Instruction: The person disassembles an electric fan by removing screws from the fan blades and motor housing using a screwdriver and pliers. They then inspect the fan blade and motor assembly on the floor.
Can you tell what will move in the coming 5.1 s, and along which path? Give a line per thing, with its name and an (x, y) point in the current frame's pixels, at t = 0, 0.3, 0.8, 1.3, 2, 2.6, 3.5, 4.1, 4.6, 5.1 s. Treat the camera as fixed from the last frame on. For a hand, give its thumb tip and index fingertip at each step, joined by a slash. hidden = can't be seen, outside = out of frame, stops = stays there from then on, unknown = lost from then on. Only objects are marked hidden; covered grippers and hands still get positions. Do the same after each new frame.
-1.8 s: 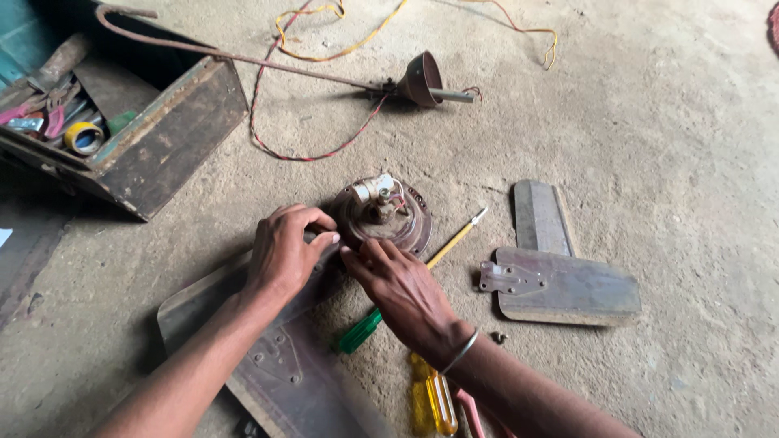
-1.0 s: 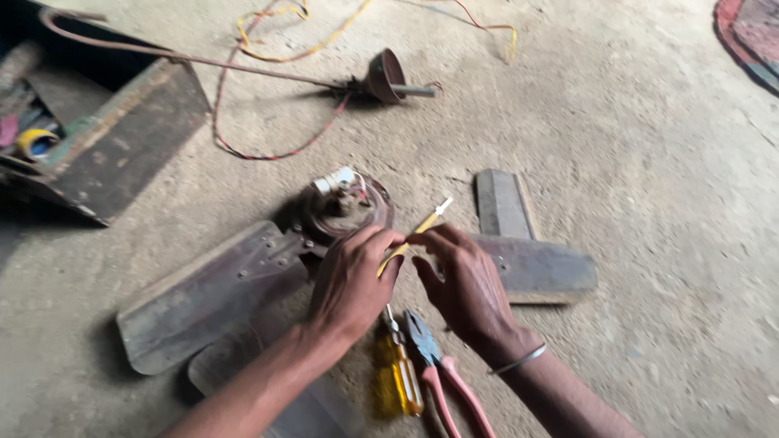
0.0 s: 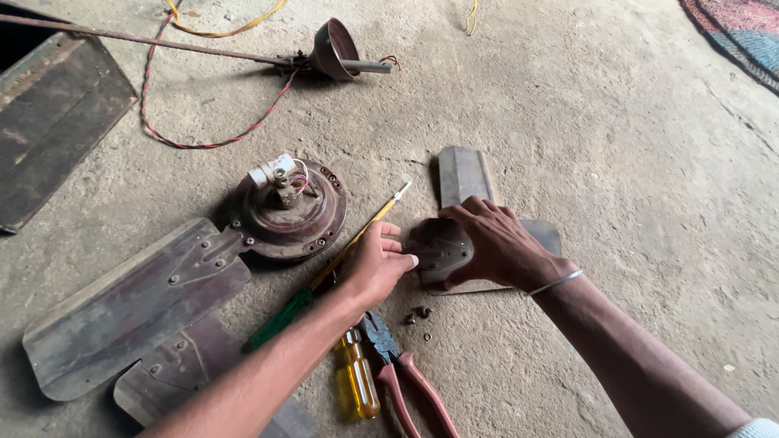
metal fan blade with bracket: (469, 258) (476, 256) (453, 268) (389, 324) (365, 313) (369, 305) (327, 285) (330, 303) (330, 325) (309, 315)
pliers with pink-red handles: (399, 369) (399, 369) (399, 369) (399, 369) (399, 369) (399, 369) (399, 369) (399, 369) (399, 369) (423, 407)
left hand: (414, 259)/(396, 232) (414, 250)/(417, 250) (371, 216)/(371, 219) (307, 225)/(311, 231) (298, 217)/(301, 219) (305, 216)/(315, 213) (316, 286)/(311, 267) (327, 320)/(322, 291) (356, 355)/(351, 327) (341, 342)/(332, 316)
right hand: (450, 294)/(442, 213) (450, 265)/(449, 229) (416, 246)/(416, 196) (346, 254)/(360, 242) (349, 226)/(347, 234) (353, 209)/(350, 211) (380, 284)/(393, 266) (418, 314)/(413, 296) (434, 339)/(427, 319) (425, 374)/(447, 368)

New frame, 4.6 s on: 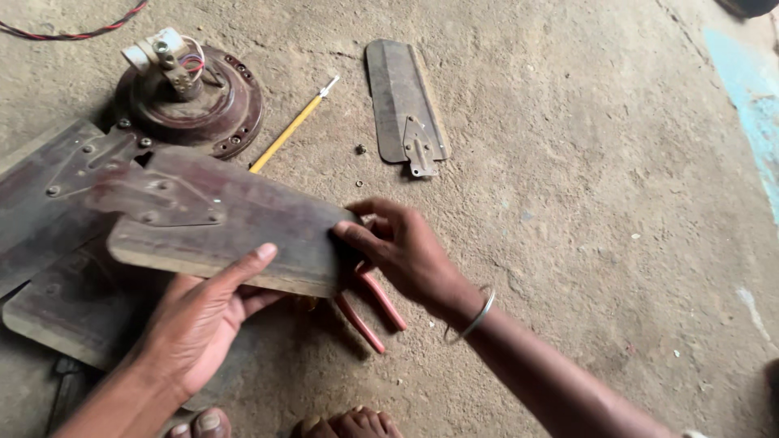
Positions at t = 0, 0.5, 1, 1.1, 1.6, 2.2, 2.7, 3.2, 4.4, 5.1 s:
metal fan blade with bracket: (225, 221) (197, 211) (177, 202) (171, 198) (126, 176) (90, 146) (84, 146) (63, 146) outside outside
pliers with pink-red handles: (359, 298) (347, 302) (345, 287) (347, 280) (350, 239) (288, 158) (297, 150) (288, 147) (231, 166) (233, 149)
left hand: (264, 254)/(261, 230) (247, 242)/(240, 222) (228, 230)/(213, 199) (222, 226)/(208, 196) (164, 190)/(154, 166) (131, 155)/(130, 135) (144, 164)/(140, 147) (204, 179)/(198, 163) (89, 46)/(62, 34) (101, 54)/(88, 41)
right hand: (349, 234)/(346, 219) (346, 272)/(369, 266) (354, 276)/(361, 276) (362, 274)/(365, 272) (359, 220)/(333, 234) (261, 171)/(265, 151) (242, 151)/(273, 158) (232, 154)/(264, 156) (194, 172)/(214, 176) (202, 163)/(236, 173)

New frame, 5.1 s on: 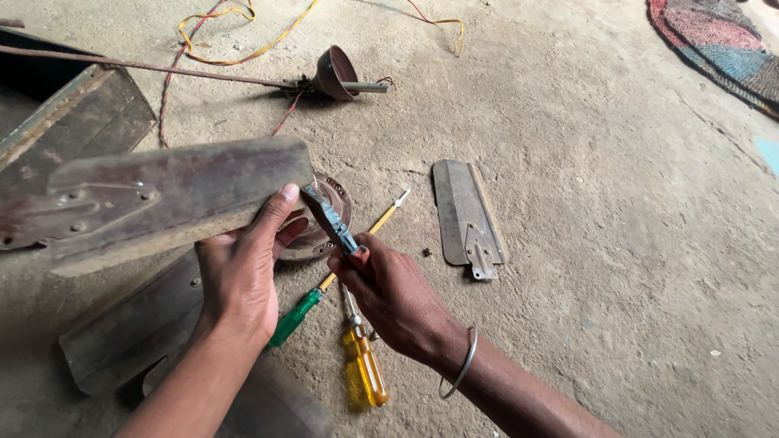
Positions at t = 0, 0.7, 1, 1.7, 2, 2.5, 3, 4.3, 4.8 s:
metal fan blade with bracket: (164, 201) (157, 198) (154, 197) (155, 191) (149, 189) (150, 187) (152, 183) (211, 187) (229, 182)
pliers with pink-red handles: (355, 255) (355, 256) (355, 256) (355, 260) (355, 261) (357, 260) (358, 257) (391, 227) (398, 229)
left hand: (289, 197)/(279, 188) (292, 201)/(280, 190) (291, 202)/(279, 190) (288, 198)/(278, 192) (289, 198)/(281, 190) (289, 199)/(283, 196) (291, 202)/(286, 189) (322, 225)/(327, 229) (324, 233)/(337, 236)
right hand: (333, 266)/(351, 272) (333, 265)/(353, 269) (331, 265)/(349, 268) (332, 271)/(348, 267) (331, 271)/(349, 270) (332, 271)/(347, 269) (336, 270)/(351, 272) (359, 211)/(356, 219) (352, 232)/(370, 216)

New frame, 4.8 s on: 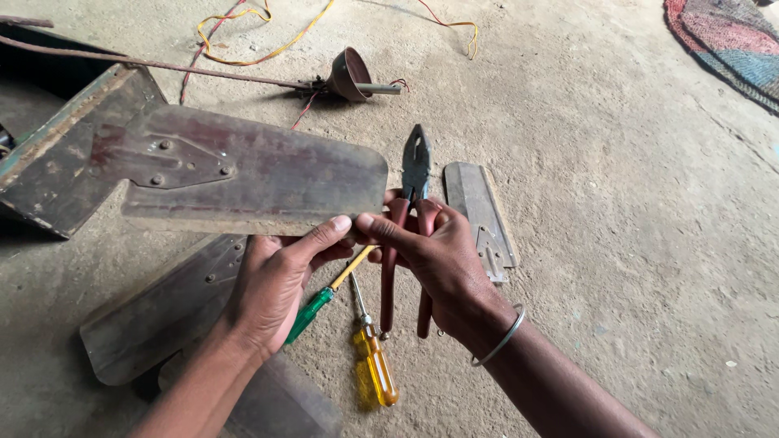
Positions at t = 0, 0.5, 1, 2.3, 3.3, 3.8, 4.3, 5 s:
metal fan blade with bracket: (246, 173) (254, 179) (235, 180) (162, 171) (166, 170) (153, 165) (173, 159) (166, 159)
pliers with pink-red handles: (411, 224) (406, 230) (407, 226) (364, 247) (366, 245) stops
left hand: (338, 226)/(351, 229) (337, 227)/(338, 234) (326, 219)/(333, 220) (298, 196)/(289, 180) (293, 186)/(293, 182) (293, 186)/(288, 176) stops
right hand: (367, 226)/(384, 211) (366, 224)/(372, 216) (370, 219)/(379, 207) (331, 256)/(334, 245) (342, 250)/(360, 253) (339, 256)/(354, 247) (339, 256)/(356, 245) (344, 257)/(358, 259)

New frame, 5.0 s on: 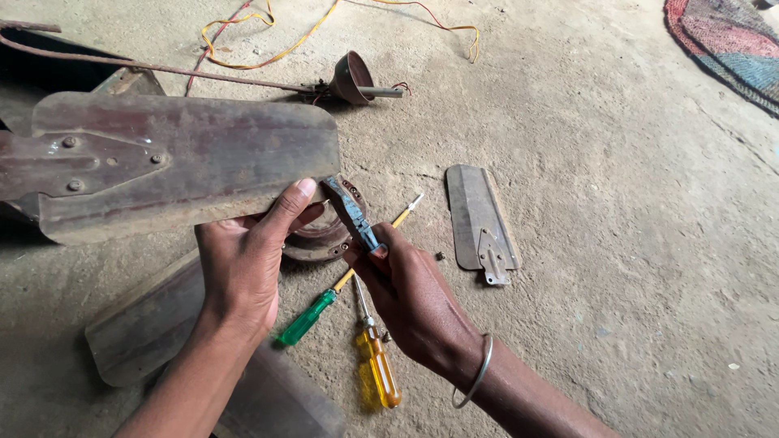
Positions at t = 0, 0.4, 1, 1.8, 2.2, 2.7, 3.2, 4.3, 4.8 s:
metal fan blade with bracket: (173, 163) (170, 162) (173, 163) (296, 176) (310, 179) (306, 185) (225, 157) (178, 134) (171, 134)
pliers with pink-red handles: (376, 251) (372, 252) (388, 242) (429, 228) (435, 231) (432, 223) (393, 257) (378, 254) (377, 256)
left hand: (301, 190)/(294, 176) (299, 195)/(292, 179) (298, 185)/(294, 171) (364, 260)/(353, 255) (364, 256)/(350, 245) (356, 254)/(356, 256) (306, 202)/(307, 213) (314, 197)/(314, 202) (315, 200)/(317, 206)
right hand: (348, 260)/(362, 262) (347, 263)/(363, 270) (362, 239)/(353, 239) (386, 218)/(415, 230) (413, 202)/(415, 226) (408, 197)/(405, 217) (361, 254)/(361, 259) (346, 265)/(367, 273) (343, 264)/(368, 274)

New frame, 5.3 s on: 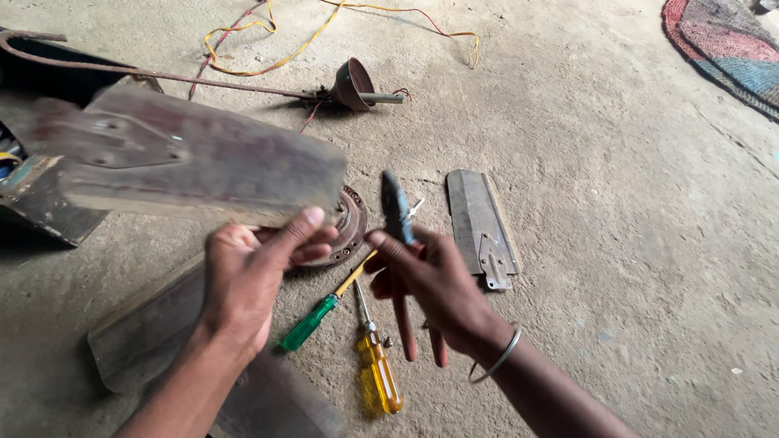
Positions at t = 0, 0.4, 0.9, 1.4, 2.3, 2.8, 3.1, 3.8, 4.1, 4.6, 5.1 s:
metal fan blade with bracket: (195, 158) (284, 187) (286, 229) (279, 239) (307, 322) (293, 314) (294, 308) (308, 319) (347, 264) (345, 193) (348, 167)
pliers with pink-red handles: (407, 255) (432, 236) (430, 247) (432, 252) (394, 258) (386, 239) (380, 258) (403, 247) (405, 232) (370, 240) (377, 238)
left hand: (312, 222)/(313, 238) (352, 277)/(345, 294) (185, 195)/(191, 187) (170, 184)/(165, 178) (293, 209)/(305, 221) (260, 193)/(258, 234) (274, 189)/(268, 225) (295, 195)/(305, 221) (290, 182)/(314, 197) (289, 204)/(297, 157) (284, 221)/(264, 165)
right hand: (380, 239)/(372, 249) (394, 214)/(396, 228) (392, 233)/(391, 242) (398, 235)/(401, 258) (353, 266)/(367, 266) (378, 241)/(385, 244) (375, 261)/(385, 258) (341, 251)/(368, 238) (346, 237)/(360, 216) (345, 254)/(358, 211) (337, 259)/(359, 205)

